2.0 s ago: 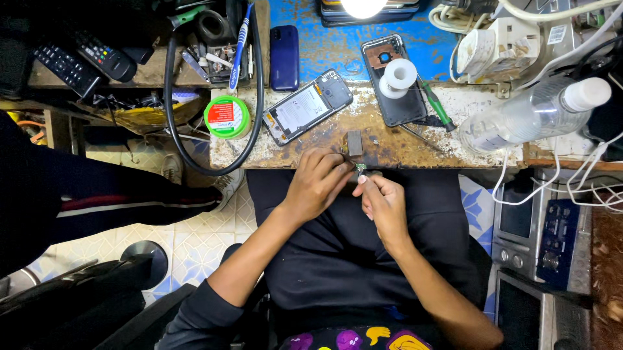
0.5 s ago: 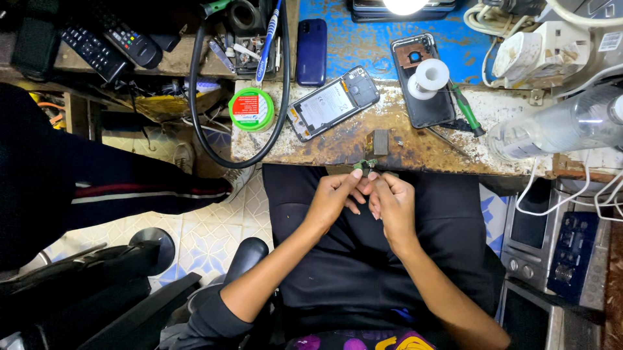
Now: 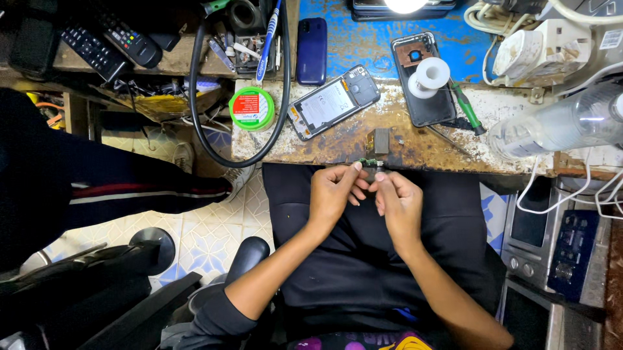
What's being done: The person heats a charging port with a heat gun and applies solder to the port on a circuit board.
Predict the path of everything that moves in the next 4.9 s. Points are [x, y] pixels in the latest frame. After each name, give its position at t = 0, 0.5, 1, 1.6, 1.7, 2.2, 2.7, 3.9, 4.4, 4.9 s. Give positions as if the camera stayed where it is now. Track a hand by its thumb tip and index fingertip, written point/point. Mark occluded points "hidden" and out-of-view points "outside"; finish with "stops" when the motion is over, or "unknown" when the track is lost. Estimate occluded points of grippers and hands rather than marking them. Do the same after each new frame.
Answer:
small charging port on a black plug: [380, 166] [367, 148] [361, 150] [359, 149] [358, 149] [357, 150] [351, 150] [353, 155] [355, 178] [268, 198]
small grey metal block: [382, 141] [383, 135] [381, 139] [381, 141] [381, 141] [379, 141] [369, 141] [369, 142] [369, 147] [369, 147]
left hand: [361, 165]/[368, 177] [360, 163]/[359, 187] [362, 163]/[357, 179] [363, 168]/[354, 164] [364, 170]/[356, 160] [364, 171]/[357, 158] [364, 172]/[356, 159] [364, 171]/[355, 159] [348, 193]/[363, 181] [273, 205]/[289, 201]
right hand: [378, 176]/[369, 191] [371, 149]/[365, 142] [366, 151]/[359, 142] [365, 152]/[360, 142] [366, 152]/[360, 142] [364, 152]/[358, 142] [354, 153]/[351, 146] [358, 157]/[352, 148] [361, 188]/[361, 197] [309, 213]/[293, 191]

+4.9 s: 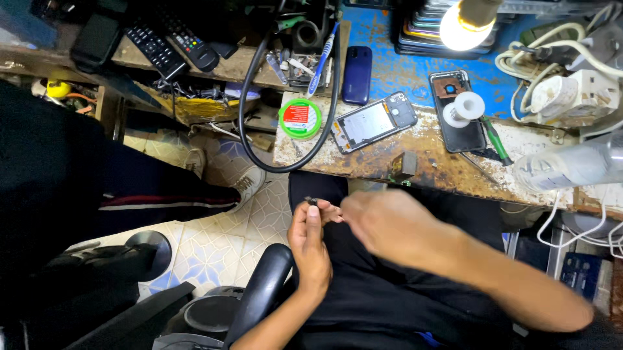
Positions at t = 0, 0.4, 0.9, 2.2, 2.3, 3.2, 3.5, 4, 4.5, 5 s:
small charging port on a black plug: [311, 201] [318, 195] [354, 210] [398, 192] [398, 192] [398, 196] [398, 197] [399, 196] [402, 190] [401, 189]
black heat gun with hose: hidden hidden outside [543, 147] [544, 153] [487, 162] [478, 164] [475, 167] [487, 168] [495, 167]
left hand: [316, 208]/[330, 206] [310, 207]/[328, 214] [345, 222]/[351, 225] [395, 200]/[402, 219] [390, 200]/[398, 217] [396, 204]/[399, 220] [396, 205]/[397, 222] [397, 204]/[399, 221] [401, 197]/[404, 212] [401, 195]/[404, 210]
right hand: [349, 219]/[334, 197] outside outside [555, 116]/[565, 128] [541, 130]/[541, 129] [501, 139]/[512, 152] [489, 146]/[500, 157] [483, 147]/[498, 158] [491, 147]/[506, 161] [507, 145]/[519, 160]

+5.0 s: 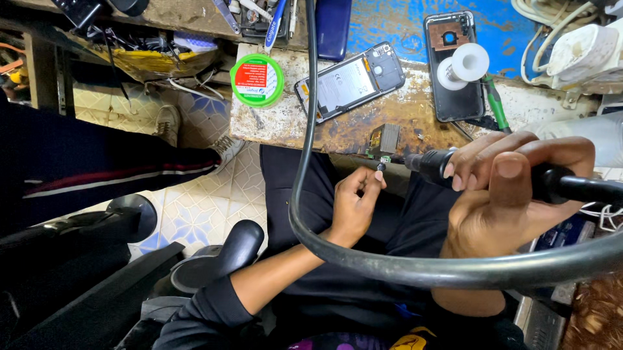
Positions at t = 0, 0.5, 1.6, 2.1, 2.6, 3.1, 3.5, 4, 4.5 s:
black heat gun with hose: [487, 173] [485, 174] [463, 171] [458, 169] [456, 169] [456, 168] [455, 168] [454, 169] [460, 170]
right hand: [507, 148]/[521, 163] [503, 153]/[516, 164] [479, 150]/[493, 161] [471, 149]/[486, 160] [467, 147]/[485, 158] [466, 148]/[484, 159] [464, 148]/[483, 162] [464, 151]/[482, 162] [468, 152]/[489, 163]

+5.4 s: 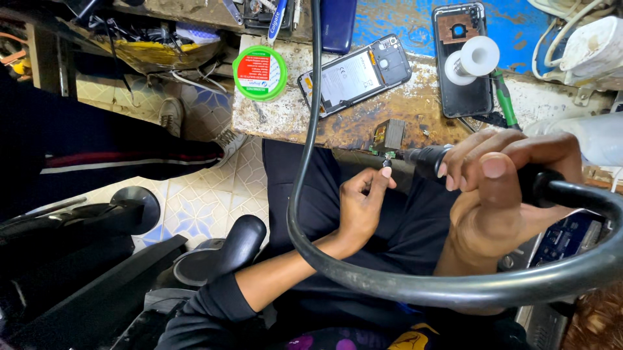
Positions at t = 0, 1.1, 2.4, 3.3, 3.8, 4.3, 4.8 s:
small charging port on a black plug: [386, 162] [386, 179] [389, 182] [383, 169] [387, 163] [389, 162] [393, 158]
black heat gun with hose: [479, 172] [468, 167] [461, 170] [463, 171] [474, 173] [473, 175] [481, 176]
left hand: [387, 170]/[393, 189] [382, 192]/[388, 208] [385, 194]/[389, 212] [381, 181]/[385, 198] [385, 175]/[388, 192] [388, 173]/[391, 191] [395, 165]/[402, 183]
right hand: [486, 153]/[508, 164] [485, 141]/[497, 156] [479, 151]/[492, 162] [480, 152]/[495, 163] [489, 152]/[503, 163] [493, 155]/[503, 166] [510, 157]/[521, 168]

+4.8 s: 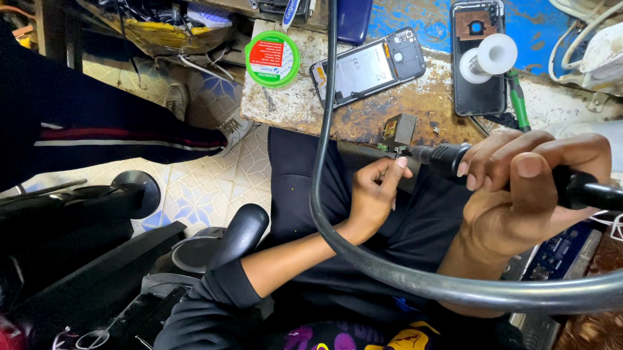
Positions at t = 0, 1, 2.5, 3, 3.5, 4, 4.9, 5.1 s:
black heat gun with hose: [496, 171] [489, 167] [398, 34] outside hidden hidden hidden hidden
right hand: [530, 152]/[539, 165] [525, 146]/[526, 159] [381, 28]/[370, 34] outside outside outside outside outside

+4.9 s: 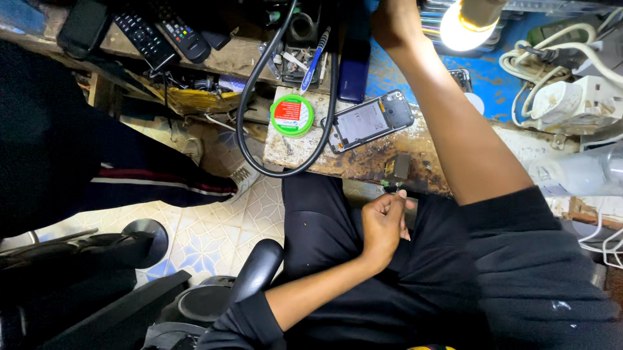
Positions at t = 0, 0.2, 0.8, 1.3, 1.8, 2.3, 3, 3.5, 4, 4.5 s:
right hand: [395, 27]/[380, 16] [397, 32]/[378, 18] [454, 152]/[442, 152] [418, 238]/[420, 250] [404, 234]/[411, 250] stops

